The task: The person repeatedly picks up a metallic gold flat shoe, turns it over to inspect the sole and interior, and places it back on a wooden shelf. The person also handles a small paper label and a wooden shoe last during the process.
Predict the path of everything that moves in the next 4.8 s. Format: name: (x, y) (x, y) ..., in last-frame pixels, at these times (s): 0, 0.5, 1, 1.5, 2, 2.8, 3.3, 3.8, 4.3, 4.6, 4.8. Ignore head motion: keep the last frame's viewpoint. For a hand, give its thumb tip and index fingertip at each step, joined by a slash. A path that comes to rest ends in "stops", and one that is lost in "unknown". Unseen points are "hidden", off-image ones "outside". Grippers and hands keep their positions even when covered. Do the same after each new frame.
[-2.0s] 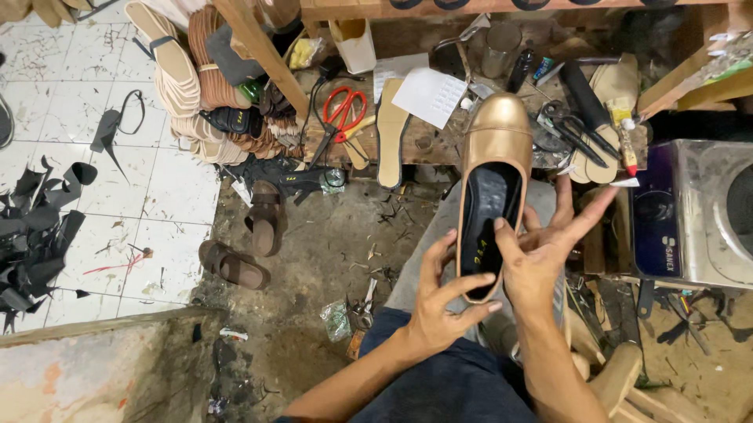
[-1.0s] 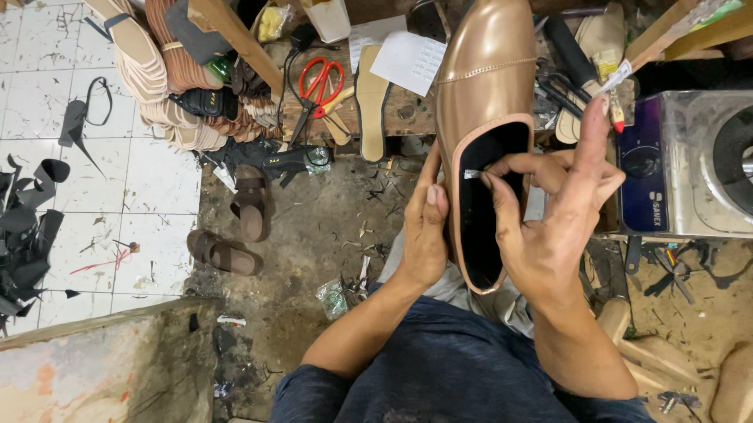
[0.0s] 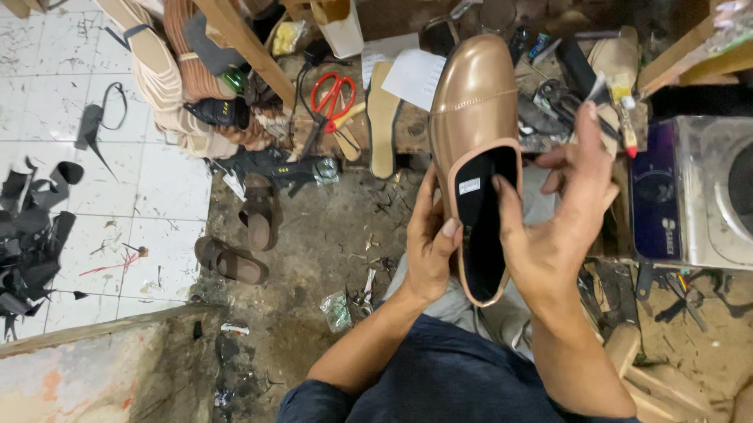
metallic gold flat shoe: (476, 165) outside stops
metallic gold flat shoe: hidden outside outside (486, 166) (483, 181) (510, 191) (482, 174) outside outside outside outside
small white paper label: (597, 87) (612, 149) (592, 176) (599, 166) (529, 221) (486, 220) (468, 194) hidden hidden hidden hidden
left hand: (454, 220)/(435, 159) outside outside (483, 287)/(464, 277) (468, 256)/(449, 182) (488, 279)/(464, 186) (461, 243)/(421, 162) outside outside outside outside
right hand: (500, 182)/(595, 126) (543, 211)/(611, 166) (553, 228)/(594, 192) (493, 243)/(601, 179) (505, 251)/(544, 232) (508, 225)/(514, 215) (504, 209)/(527, 193) (552, 241)/(571, 222) (554, 242)/(559, 232) (526, 243)/(531, 231) (533, 248)/(537, 239)

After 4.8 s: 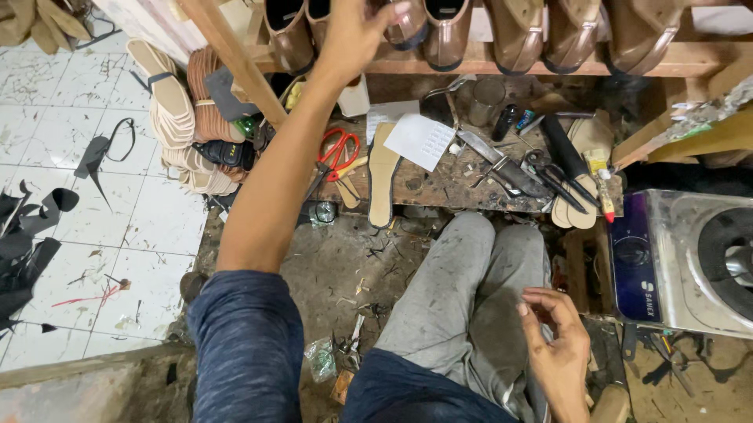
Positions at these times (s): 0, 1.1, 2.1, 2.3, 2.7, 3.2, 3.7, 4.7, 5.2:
metallic gold flat shoe: (406, 21) (522, 279) (561, 245) (562, 237) (555, 230) (496, 236) (495, 226) (527, 258) (476, 205)
left hand: (409, 5)/outside (550, 297)/(550, 281) (534, 291)/(540, 262) (522, 289)/(530, 260) (497, 313)/(504, 287) (430, 221)/(474, 205) (433, 222)/(454, 192) (532, 316)/(481, 237) (460, 239)/(425, 195)
right hand: (523, 307)/(527, 298) (526, 314)/(573, 280) (524, 310)/(572, 303) (552, 324)/(601, 288) (524, 316)/(547, 268) (542, 352)/(529, 288) (483, 347)/(507, 310) (545, 239)/(541, 215) (489, 290)/(516, 274)

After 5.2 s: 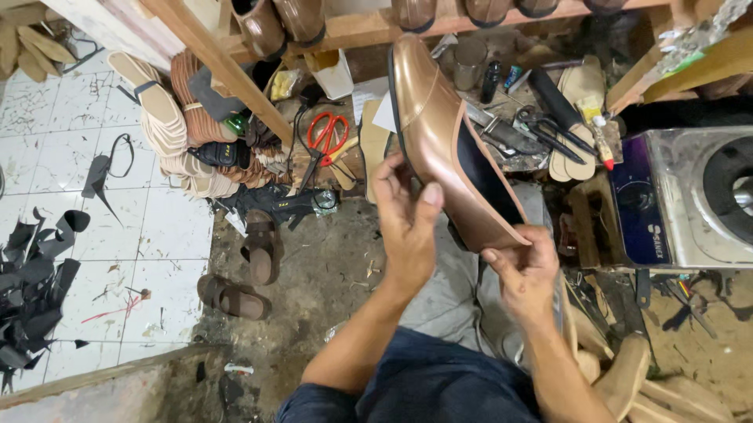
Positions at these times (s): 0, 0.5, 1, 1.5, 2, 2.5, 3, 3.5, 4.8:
metallic gold flat shoe: (449, 153) (385, 54) outside outside stops
metallic gold flat shoe: (414, 14) (414, 14) (414, 14) outside outside outside stops
metallic gold flat shoe: (487, 12) (487, 12) (487, 12) (487, 12) (487, 12) (487, 12) (487, 12) (487, 12) outside
left hand: (440, 190)/(402, 154) (414, 135)/(364, 94) (375, 21)/outside outside unknown
right hand: (484, 246)/(509, 225) (451, 245)/(503, 184) (530, 270)/(548, 241) (534, 265)/(540, 240) (542, 266)/(546, 246) (518, 266)/(520, 243) (527, 219)/(526, 205) outside outside

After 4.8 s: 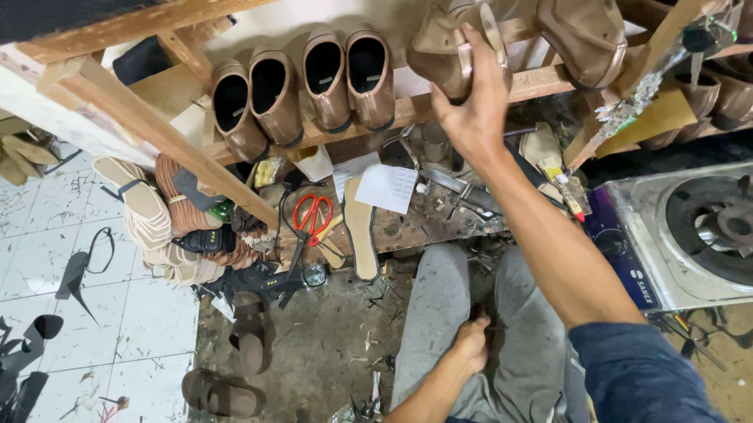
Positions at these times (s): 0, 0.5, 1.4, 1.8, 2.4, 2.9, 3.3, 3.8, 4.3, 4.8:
metallic gold flat shoe: (442, 61) (553, 369) (529, 367) (536, 366) (533, 361) (507, 366) (511, 365) (508, 368) stops
wooden shoe last: (435, 33) (510, 342) (502, 347) (505, 342) (502, 334) hidden hidden hidden hidden hidden
left hand: (489, 310)/(497, 305) (475, 303)/(497, 305) (474, 299)/(493, 300) (473, 297)/(490, 297) (474, 298)/(488, 297) (487, 300)/(499, 303) (495, 292)/(499, 282) (505, 281)/(513, 284) (498, 284)/(508, 288) (504, 285)/(511, 288)
right hand: (437, 87)/(476, 28) (530, 291)/(524, 265) (499, 308)/(511, 286) (512, 301)/(518, 289) (504, 297)/(511, 283) (500, 286)/(505, 292) (513, 279)/(517, 296) (516, 288)/(522, 297) (511, 294)/(512, 300) (509, 291)/(510, 295)

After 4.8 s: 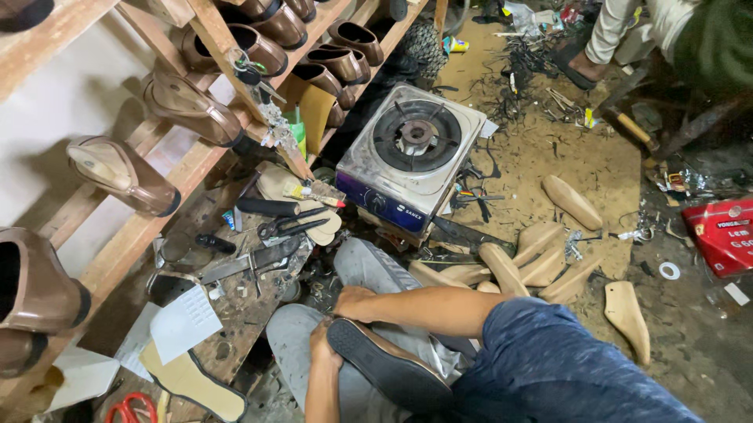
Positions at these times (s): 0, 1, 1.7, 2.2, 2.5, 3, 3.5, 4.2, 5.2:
metallic gold flat shoe: (388, 364) (387, 359) (377, 356) (376, 353) (379, 351) (381, 359) (382, 361) (384, 367) (388, 395)
left hand: (331, 308)/(338, 305) (321, 314)/(333, 313) (328, 318)/(340, 317) (328, 319)/(339, 319) (327, 311)/(338, 323) (331, 319)/(346, 323) (331, 319)/(344, 322) (319, 317)/(333, 320) (270, 381)/(296, 349)
right hand: (334, 312)/(341, 311) (326, 316)/(339, 317) (334, 321)/(339, 332) (336, 316)/(339, 326) (337, 315)/(338, 326) (337, 320)/(336, 329) (338, 319)/(339, 330) (329, 312)/(337, 321) (408, 397)/(393, 383)

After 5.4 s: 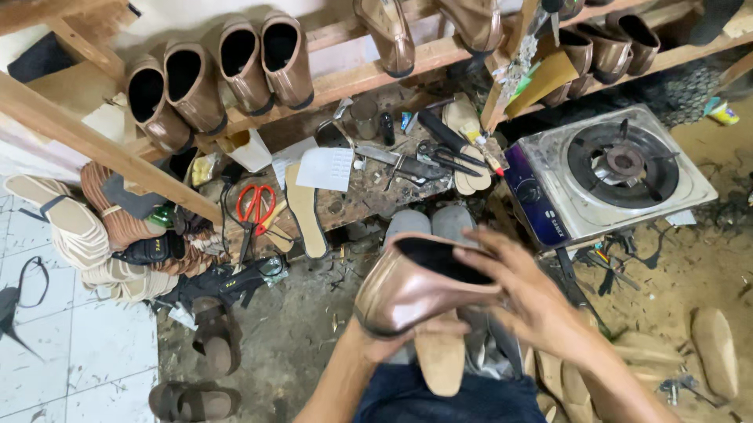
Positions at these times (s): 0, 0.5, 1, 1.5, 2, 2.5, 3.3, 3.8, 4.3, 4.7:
metallic gold flat shoe: (426, 282) (365, 229) (392, 212) (390, 223) (396, 230) (401, 219) (413, 246) (410, 245) (358, 254) (343, 231)
wooden shoe last: (440, 355) (429, 315) stops
left hand: (389, 259)/(428, 252) (323, 242)/(366, 222) (350, 229)/(401, 215) (354, 224)/(388, 205) (358, 225)/(401, 207) (402, 236)/(337, 202) (364, 235)/(327, 202) (333, 234)/(318, 200) (307, 252)/(353, 229) (354, 276)/(373, 264)
right hand: (486, 312)/(479, 253) (414, 360)/(408, 304) (418, 321)/(428, 284) (422, 292)/(456, 235) (416, 279)/(458, 218) (462, 248)/(453, 221) (468, 272)/(488, 251) (468, 275)/(504, 242) (405, 313)/(407, 271) (363, 279)/(366, 256)

